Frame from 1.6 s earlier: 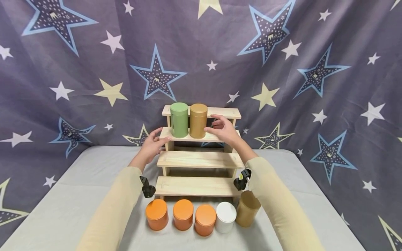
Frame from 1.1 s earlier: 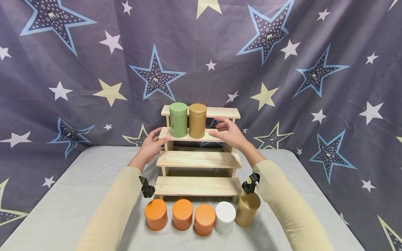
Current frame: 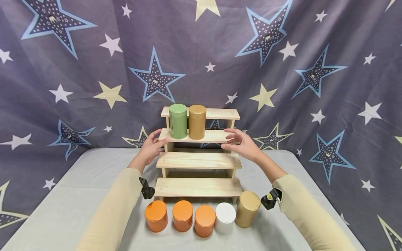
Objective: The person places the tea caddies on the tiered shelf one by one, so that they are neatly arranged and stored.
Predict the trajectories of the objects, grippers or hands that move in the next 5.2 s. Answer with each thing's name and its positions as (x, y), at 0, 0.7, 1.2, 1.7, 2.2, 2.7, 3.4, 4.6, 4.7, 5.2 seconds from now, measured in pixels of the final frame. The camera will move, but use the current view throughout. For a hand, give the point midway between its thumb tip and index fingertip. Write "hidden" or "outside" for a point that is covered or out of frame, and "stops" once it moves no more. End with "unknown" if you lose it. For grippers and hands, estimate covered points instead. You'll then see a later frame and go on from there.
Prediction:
right hand: (219, 137) (228, 152) (233, 167) (240, 179) (248, 192) (250, 200) (247, 203) (241, 205) stops

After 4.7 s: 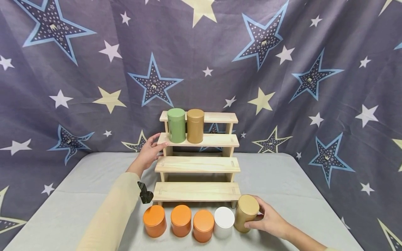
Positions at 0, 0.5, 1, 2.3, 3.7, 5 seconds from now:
tall gold tea caddy: (246, 213) (247, 213) (251, 211) (261, 202) (265, 182) (259, 158)
right hand: (239, 209) (240, 208) (245, 204) (256, 195) (262, 176) (255, 154)

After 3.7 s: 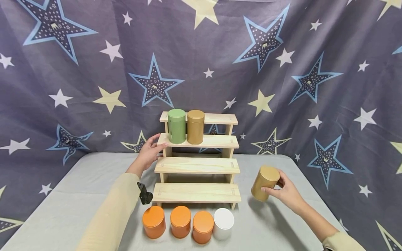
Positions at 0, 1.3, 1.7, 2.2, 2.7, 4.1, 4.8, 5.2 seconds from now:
tall gold tea caddy: (265, 183) (259, 160) (257, 155) (253, 151) (248, 145) (229, 131) (221, 127) (219, 128)
right hand: (261, 178) (255, 155) (252, 151) (249, 146) (244, 140) (226, 122) (219, 119) (216, 120)

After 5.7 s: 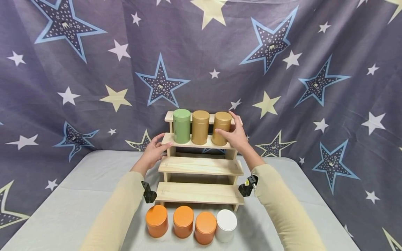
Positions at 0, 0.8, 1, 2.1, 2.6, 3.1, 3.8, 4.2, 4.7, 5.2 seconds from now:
right hand: (219, 120) (218, 120) (219, 122) (225, 134) (230, 143) (232, 156) (232, 181) (226, 201) (224, 214) (222, 219)

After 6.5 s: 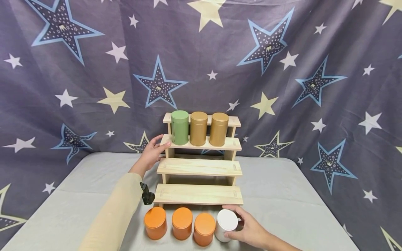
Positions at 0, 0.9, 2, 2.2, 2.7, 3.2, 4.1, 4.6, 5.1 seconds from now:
small white tea caddy: (226, 225) (230, 214) (223, 202) (221, 199) (216, 193) (213, 186) (204, 171) (198, 166) (191, 163)
right hand: (219, 218) (224, 207) (218, 194) (215, 191) (210, 187) (207, 180) (199, 166) (192, 161) (186, 157)

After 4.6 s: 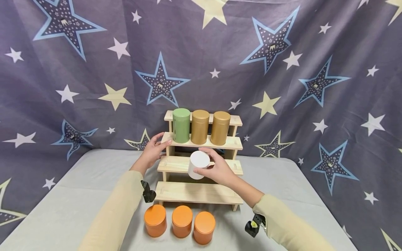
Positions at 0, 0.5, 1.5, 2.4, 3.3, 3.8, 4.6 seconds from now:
small white tea caddy: (199, 165) (192, 161) (185, 157) (182, 155) stops
right hand: (193, 159) (187, 156) (180, 151) stops

